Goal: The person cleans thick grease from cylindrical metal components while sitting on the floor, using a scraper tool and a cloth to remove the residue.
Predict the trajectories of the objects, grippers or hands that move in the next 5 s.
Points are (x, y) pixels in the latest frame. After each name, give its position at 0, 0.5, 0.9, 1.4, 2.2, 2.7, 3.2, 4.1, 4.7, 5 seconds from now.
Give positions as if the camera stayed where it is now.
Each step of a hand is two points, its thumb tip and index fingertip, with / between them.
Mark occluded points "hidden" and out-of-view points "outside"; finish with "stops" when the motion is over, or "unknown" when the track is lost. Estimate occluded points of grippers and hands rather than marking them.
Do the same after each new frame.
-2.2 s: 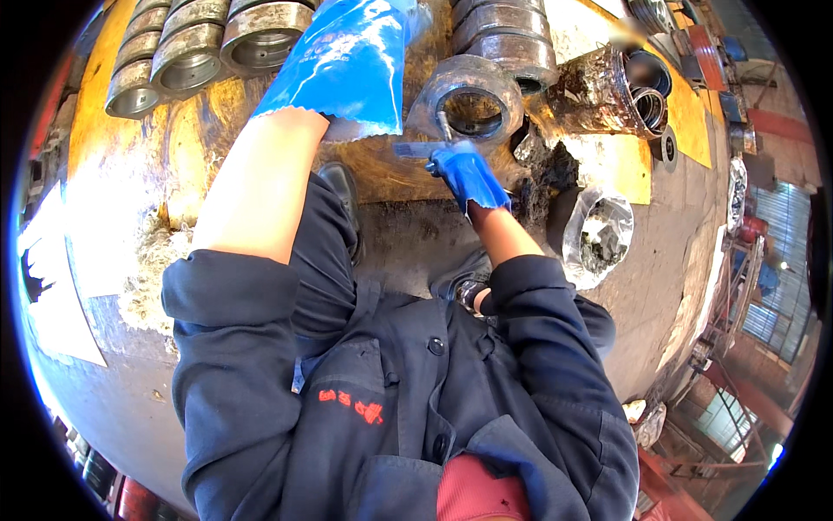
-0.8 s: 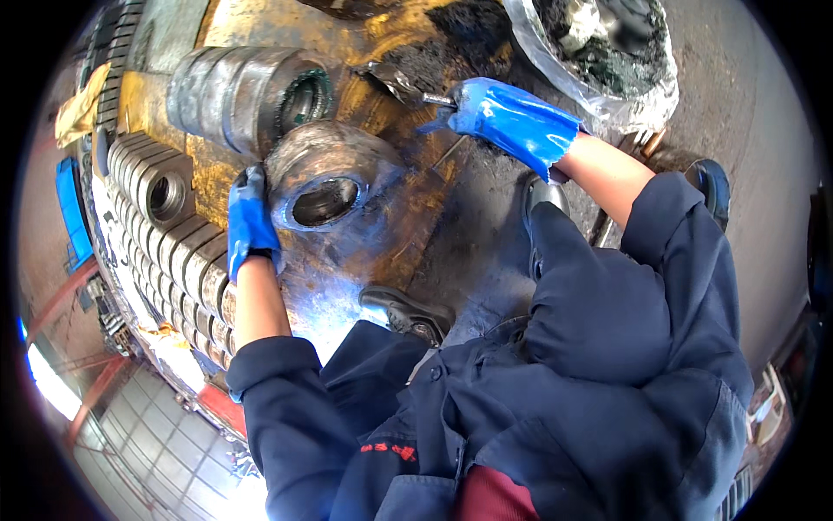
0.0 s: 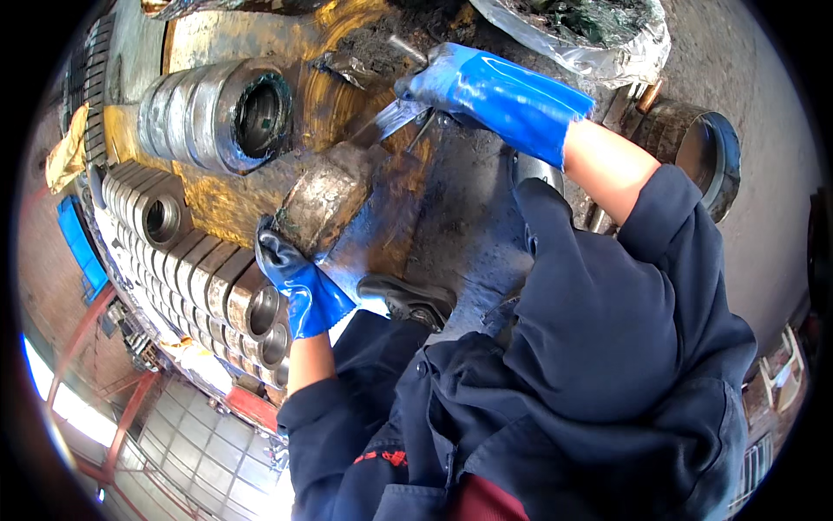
flat metal scraper with rod: (397, 116) (386, 97) (390, 140) (390, 116) (388, 84) (383, 111) (369, 86) (371, 109) (383, 131) (387, 76)
right hand: (407, 88)/(413, 92) (404, 81)/(412, 91) (400, 112)/(422, 122) (397, 101)/(403, 104) (394, 83)/(400, 81) (398, 93)/(399, 90) (392, 79)/(387, 76) (383, 91)/(380, 88) (404, 116)/(386, 120) (408, 84)/(410, 81)

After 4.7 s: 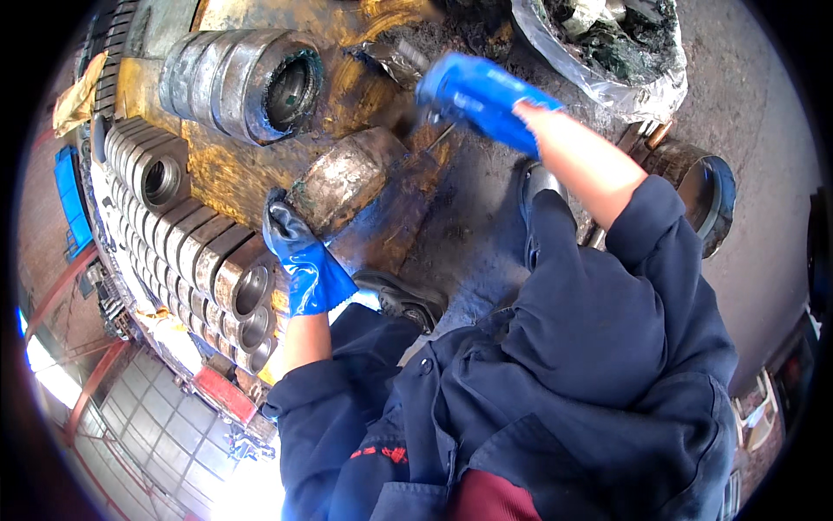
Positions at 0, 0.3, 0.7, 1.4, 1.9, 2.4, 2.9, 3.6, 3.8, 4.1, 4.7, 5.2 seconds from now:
greasy metal bearing housing: (346, 180) (346, 178) (341, 181) (332, 189) stops
flat metal scraper with rod: (423, 120) (436, 70) (405, 147) (353, 193) (315, 237) (323, 254) (330, 240) (299, 243) (317, 226) (327, 247) (285, 249) (305, 275)
left hand: (277, 201)/(280, 190) (278, 196)/(281, 185) (282, 192)/(283, 182) (194, 219)/(203, 209) (153, 334)/(155, 306) (140, 338)/(135, 311) unknown
right hand: (446, 110)/(428, 111) (455, 82)/(456, 80) (467, 171)/(441, 156) (388, 196)/(379, 171) (370, 249)/(324, 225) (386, 274)/(342, 249) (390, 252)/(345, 233) (361, 260)/(321, 246) (361, 245)/(345, 216) (360, 257)/(342, 234) (314, 265)/(309, 242) (321, 291)/(318, 264)

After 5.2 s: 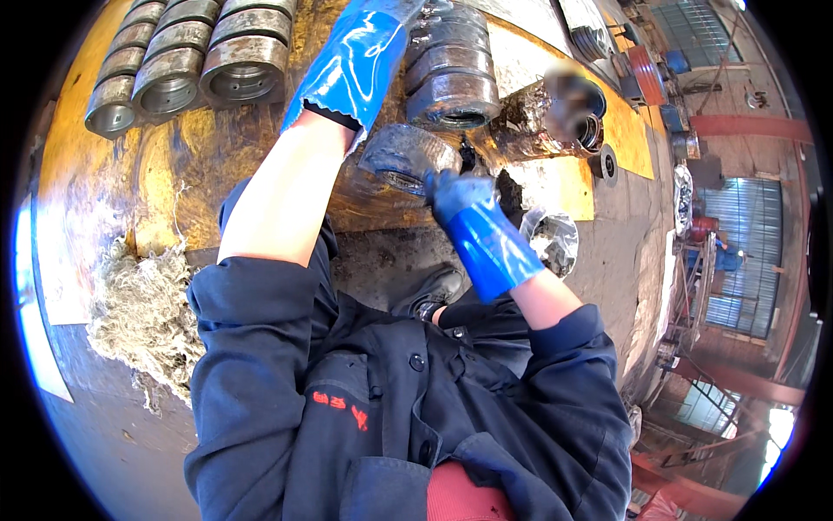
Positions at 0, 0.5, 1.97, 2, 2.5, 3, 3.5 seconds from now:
flat metal scraper with rod: (424, 169) (413, 175) (527, 297) (529, 298) (520, 182) (427, 169) (433, 148)
right hand: (434, 188)/(437, 178) (422, 202)/(425, 190) (543, 297)/(541, 294) (547, 297)/(544, 293) (532, 210)/(529, 192) (452, 202)/(439, 179) (452, 174)/(443, 159)

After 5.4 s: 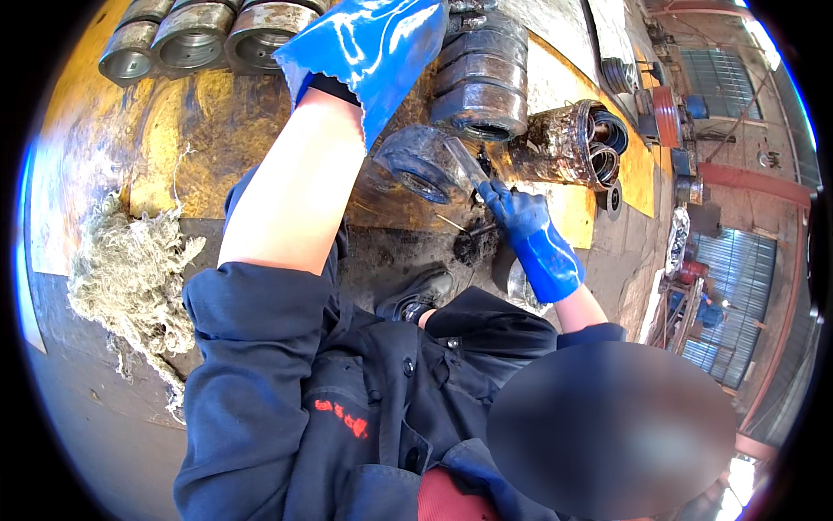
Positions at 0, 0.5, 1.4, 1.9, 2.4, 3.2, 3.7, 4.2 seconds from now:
greasy metal bearing housing: (428, 164) (428, 164) (428, 164) (428, 164) (428, 164) (419, 159) (451, 175) (450, 184)
flat metal scraper with rod: (471, 169) (438, 141) hidden hidden (434, 115) (460, 142) (470, 191) (465, 203)
left hand: outside outside outside outside outside (416, 172)/(416, 181) (463, 185)/(457, 180) (452, 171)/(433, 164)
right hand: (507, 209)/(486, 183) (449, 142)/(451, 139) (367, 101)/(366, 96) (373, 114)/(372, 108) (447, 126)/(450, 118) (457, 147)/(460, 153) (475, 191)/(463, 197) (450, 212)/(444, 213)

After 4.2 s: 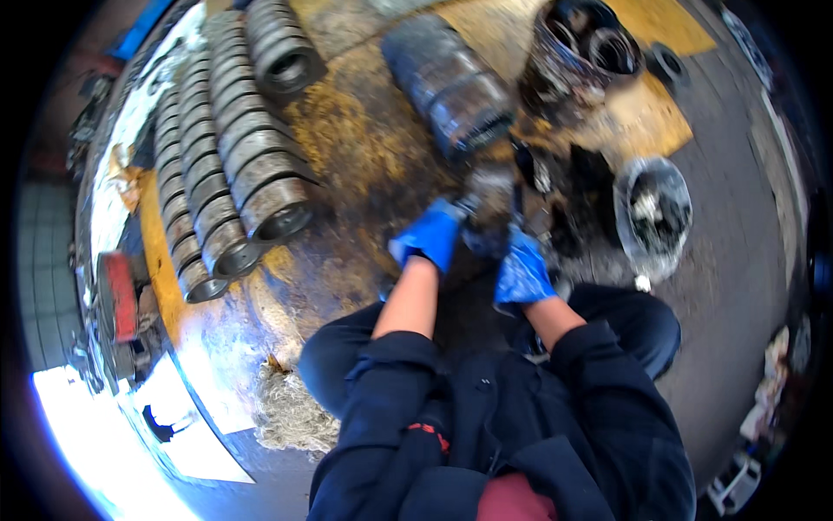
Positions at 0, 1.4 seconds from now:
greasy metal bearing housing: (488, 208) (465, 229)
flat metal scraper with rod: (517, 211) (465, 143)
left hand: (472, 203)/(459, 204) (473, 182)/(467, 163)
right hand: (507, 232)/(507, 234) (448, 195)/(454, 174)

